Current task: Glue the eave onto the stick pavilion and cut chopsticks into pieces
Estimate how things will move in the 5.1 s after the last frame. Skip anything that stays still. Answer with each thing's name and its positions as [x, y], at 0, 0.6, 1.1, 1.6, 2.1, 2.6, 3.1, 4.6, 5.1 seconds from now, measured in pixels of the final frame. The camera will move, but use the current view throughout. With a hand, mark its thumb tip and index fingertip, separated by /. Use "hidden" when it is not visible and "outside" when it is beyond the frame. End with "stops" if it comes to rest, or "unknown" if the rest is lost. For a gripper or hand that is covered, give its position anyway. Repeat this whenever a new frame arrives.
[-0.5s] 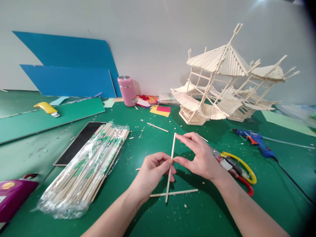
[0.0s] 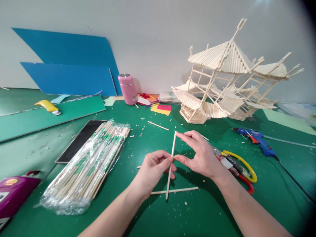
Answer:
wooden chopstick: [171, 165] [161, 155] [160, 153] [160, 153] [160, 152] [160, 152] [160, 152] [163, 151] [163, 150]
left hand: [176, 157]/[176, 162] [163, 148]/[164, 149] [162, 147]/[162, 149] [162, 147]/[163, 148] [162, 147]/[163, 148] [162, 147]/[163, 148] [162, 147]/[163, 148] [164, 148]/[167, 150] [164, 148]/[167, 149]
right hand: [177, 156]/[175, 133] [166, 174]/[162, 149] [164, 176]/[160, 150] [164, 177]/[160, 152] [164, 177]/[160, 151] [164, 177]/[160, 152] [164, 176]/[160, 152] [163, 165]/[163, 180] [163, 165]/[163, 180]

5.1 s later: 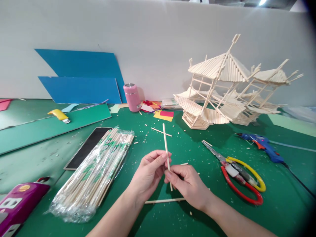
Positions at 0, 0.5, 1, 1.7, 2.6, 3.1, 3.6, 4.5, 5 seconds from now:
left hand: [168, 155]/[171, 156] [163, 151]/[164, 151] [168, 155]/[173, 156] [168, 154]/[172, 156] [169, 158]/[172, 159] [169, 157]/[172, 159] [169, 157]/[173, 163] [165, 153]/[168, 157] [165, 153]/[168, 157]
right hand: [167, 172]/[168, 187] [172, 171]/[171, 168] [171, 175]/[170, 181] [169, 178]/[170, 181] [179, 165]/[168, 158] [178, 165]/[168, 158] [176, 168]/[168, 159] [166, 189]/[164, 156] [166, 189]/[164, 155]

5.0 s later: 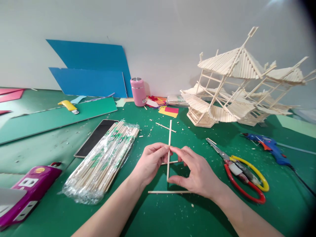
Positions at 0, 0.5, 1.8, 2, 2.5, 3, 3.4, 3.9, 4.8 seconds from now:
wooden chopstick: [169, 151] [170, 151] [169, 151] [170, 151] [176, 158] [179, 160] [179, 160] [179, 160] [178, 156]
left hand: [170, 146]/[173, 151] [170, 147]/[173, 152] [171, 147]/[173, 151] [170, 146]/[172, 150] [178, 154]/[180, 161] [182, 158]/[183, 167] [182, 158]/[183, 167] [182, 158]/[183, 167] [177, 158]/[178, 168]
right hand: [170, 180]/[169, 149] [170, 180]/[170, 150] [169, 179]/[170, 149] [169, 180]/[170, 150] [182, 161]/[185, 138] [184, 156]/[189, 133] [184, 156]/[189, 133] [184, 157]/[188, 133] [182, 155]/[181, 154]

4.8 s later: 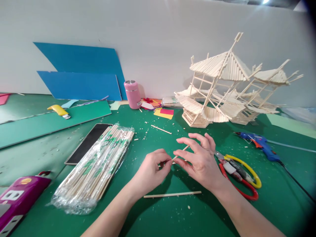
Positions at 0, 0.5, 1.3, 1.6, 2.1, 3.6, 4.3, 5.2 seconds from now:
wooden chopstick: [173, 159] [163, 146] [157, 147] [158, 147] [158, 146] [177, 153] [187, 123] [177, 125]
red and yellow handled scissors: [232, 169] [232, 169] [234, 169] [207, 174] [204, 173] [194, 190] [196, 157] [185, 160]
left hand: [172, 161]/[174, 170] [164, 148]/[167, 151] [159, 145]/[161, 146] [160, 145]/[162, 148] [159, 145]/[162, 149] [174, 154]/[176, 167] [161, 144]/[165, 146] [157, 143]/[162, 146]
right hand: [177, 158]/[176, 156] [212, 148]/[212, 135] [242, 179]/[237, 167] [223, 192]/[212, 172] [200, 185]/[197, 169] [185, 208]/[187, 191] [178, 166]/[184, 159] [168, 166]/[174, 161]

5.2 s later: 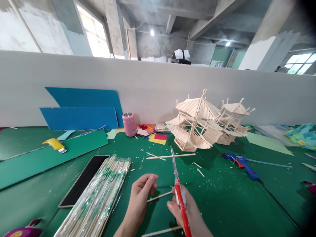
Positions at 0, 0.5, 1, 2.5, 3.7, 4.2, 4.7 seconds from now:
wooden chopstick: [171, 156] [169, 160] [162, 164] [169, 164] [175, 175] [177, 172] [178, 176]
red and yellow handled scissors: [179, 191] [177, 194] [170, 200] [178, 199] hidden [190, 215] [189, 217]
left hand: [155, 176]/[159, 178] [151, 174]/[154, 173] [139, 168]/[143, 165] [159, 183]/[163, 173] [169, 179]/[172, 183] [171, 178]/[173, 181] [172, 178]/[174, 190]
right hand: [165, 199]/[170, 192] [163, 205]/[169, 196] [161, 214]/[170, 193] [166, 217]/[173, 197] unknown

